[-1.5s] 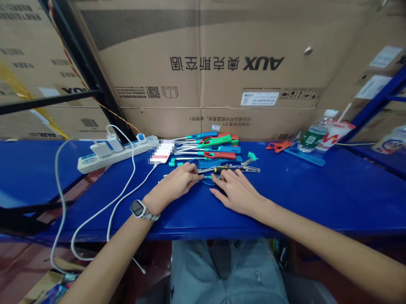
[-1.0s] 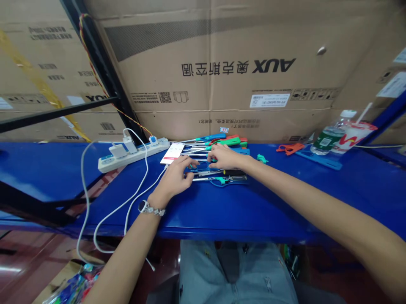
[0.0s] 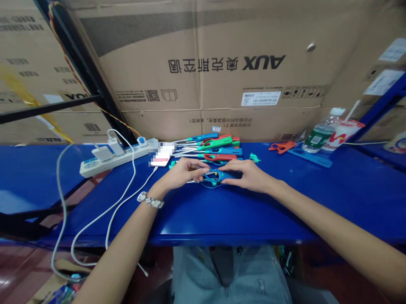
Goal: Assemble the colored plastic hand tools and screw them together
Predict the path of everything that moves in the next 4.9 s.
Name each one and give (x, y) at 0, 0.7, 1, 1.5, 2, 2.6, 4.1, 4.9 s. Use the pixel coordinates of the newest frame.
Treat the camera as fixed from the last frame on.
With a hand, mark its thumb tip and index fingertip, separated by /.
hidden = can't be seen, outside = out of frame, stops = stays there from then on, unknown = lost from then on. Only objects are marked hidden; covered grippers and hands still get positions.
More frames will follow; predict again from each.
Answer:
blue utility lighter body with metal tube: (213, 181) (213, 181) (211, 183) (209, 182) (212, 183) (208, 185) (163, 186) (168, 178)
blue plastic handle shell half: (219, 175) (217, 180) (216, 181) (215, 181) (219, 182) (213, 185) (156, 211) (155, 204)
left hand: (209, 170)/(210, 172) (193, 167)/(202, 169) (196, 171)/(203, 172) (215, 188)/(213, 180) (217, 189)/(216, 180) (211, 193)/(211, 170) (183, 162)/(174, 173) (190, 161)/(188, 170)
right hand: (223, 182)/(216, 171) (220, 187)/(213, 179) (219, 188)/(212, 180) (218, 188)/(211, 180) (219, 186)/(215, 181) (211, 192)/(213, 182) (210, 173)/(212, 180) (199, 144)/(196, 144)

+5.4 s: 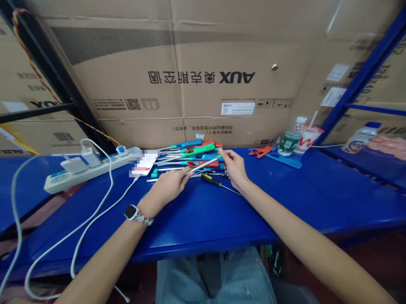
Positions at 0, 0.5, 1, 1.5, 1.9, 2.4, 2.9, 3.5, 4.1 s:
small teal plastic collar: (220, 157) (213, 162) (213, 161) (212, 162) (211, 162) (212, 162) (207, 168) (187, 174) (192, 172)
left hand: (191, 174)/(191, 175) (188, 175)/(186, 181) (187, 175)/(184, 178) (185, 175)/(182, 179) (185, 176)/(182, 179) (186, 175)/(183, 178) (189, 176)/(187, 175) (185, 179)/(188, 162) (192, 176)/(194, 177)
right hand: (219, 149)/(219, 155) (210, 157)/(214, 158) (211, 156)/(217, 160) (211, 159)/(216, 162) (209, 159)/(216, 162) (211, 153)/(220, 168) (202, 162)/(210, 175) (182, 173)/(192, 181) (194, 163)/(198, 170)

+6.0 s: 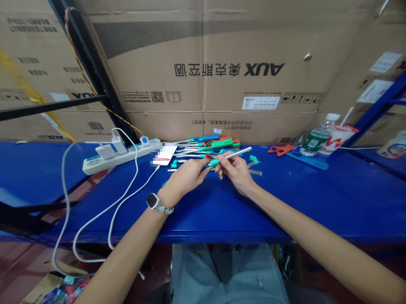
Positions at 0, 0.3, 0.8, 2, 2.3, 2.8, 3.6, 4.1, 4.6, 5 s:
blue utility lighter body with metal tube: (203, 169) (203, 170) (202, 170) (210, 160) (216, 163) (215, 163) (224, 165) (203, 189) (215, 189) (210, 187)
blue plastic handle shell half: hidden hidden hidden (202, 164) (206, 167) (207, 168) (230, 170) (212, 189) (226, 189) (221, 187)
small teal plastic collar: (214, 163) (210, 167) (208, 167) (222, 154) (228, 158) (225, 156) (219, 160) (193, 189) hidden hidden
black and yellow screwdriver: (230, 173) (230, 173) (230, 173) (230, 173) (230, 173) (230, 173) hidden hidden (229, 171) (225, 149)
left hand: (209, 168)/(210, 169) (209, 170)/(211, 152) (207, 171)/(209, 150) (204, 167)/(202, 162) (211, 170)/(206, 172) (214, 171)/(215, 171) (180, 162)/(185, 178) (202, 165)/(195, 180) (218, 177)/(209, 178) (216, 190)/(210, 182)
right hand: (218, 156)/(218, 161) (209, 160)/(216, 166) (205, 158)/(214, 166) (223, 148)/(229, 154) (229, 143)/(237, 163) (225, 139)/(230, 160) (218, 172)/(222, 172) (205, 196)/(204, 185) (227, 178)/(232, 174) (220, 153)/(223, 152)

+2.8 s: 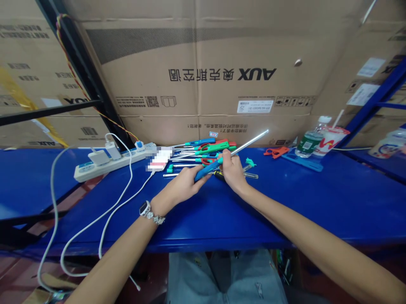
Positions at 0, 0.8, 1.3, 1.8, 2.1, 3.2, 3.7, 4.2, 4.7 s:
blue utility lighter body with metal tube: (211, 168) (219, 169) (199, 195) (211, 195) (206, 192) (202, 193) stops
blue plastic handle shell half: (202, 173) (226, 175) (209, 195) (222, 194) (217, 192) stops
small teal plastic collar: (220, 160) (214, 165) (188, 195) hidden hidden (182, 196) (182, 196) hidden hidden
black and yellow screwdriver: (219, 175) hidden hidden (226, 175) (220, 153) (216, 159) (220, 157) (235, 156) (238, 155)
tiny metal screw: hidden (188, 185) hidden hidden hidden hidden hidden (205, 177) (203, 175)
left hand: (210, 176)/(211, 175) (174, 168)/(180, 184) (197, 170)/(191, 186) (215, 181)/(205, 183) (212, 195)/(206, 187) (186, 153)/(190, 168) (192, 169)/(194, 169) (207, 179)/(206, 181) (203, 177)/(203, 178)
right hand: (221, 143)/(225, 164) (213, 177)/(218, 177) (201, 201)/(200, 190) (224, 182)/(229, 178) (215, 157)/(219, 157) (199, 160)/(206, 162) (205, 158)/(210, 159) (218, 156)/(222, 159) (220, 154)/(223, 157)

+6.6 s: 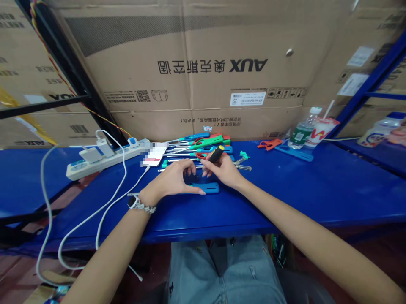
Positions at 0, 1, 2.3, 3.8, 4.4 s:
blue plastic handle shell half: (207, 187) (203, 182) (202, 182) (206, 180) (205, 180)
black and yellow screwdriver: (216, 155) (228, 147) (230, 146) (227, 142) (225, 143)
left hand: (204, 193)/(193, 176) (200, 188)/(193, 181) (202, 168)/(202, 171) (212, 191)/(210, 178) (211, 186)/(210, 178)
right hand: (200, 160)/(205, 164) (212, 147)/(217, 150) (212, 147)/(216, 151) stops

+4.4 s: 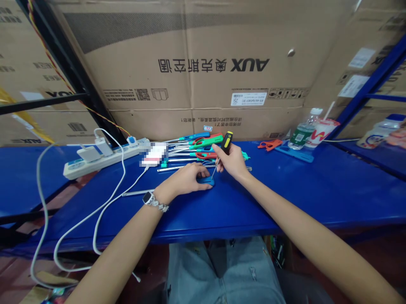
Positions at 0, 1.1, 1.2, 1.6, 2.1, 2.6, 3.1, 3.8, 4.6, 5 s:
black and yellow screwdriver: (226, 143) (215, 148) (214, 146) (215, 145) (216, 146) (210, 144) (211, 144) (213, 146) stops
left hand: (211, 187)/(210, 178) (212, 187)/(211, 179) (212, 188)/(210, 179) (222, 139)/(213, 134) (227, 140)/(216, 138) (230, 140)/(216, 134) (227, 136)/(215, 131) (222, 136)/(223, 139) (227, 139)/(214, 136) (227, 139)/(217, 133)
right hand: (211, 144)/(218, 153) (201, 153)/(209, 158) (200, 154)/(208, 159) (202, 156)/(206, 162) (202, 156)/(210, 162) (201, 158)/(213, 161) (201, 160)/(212, 160) (203, 157)/(207, 157) (203, 160)/(211, 160) (204, 158)/(212, 161)

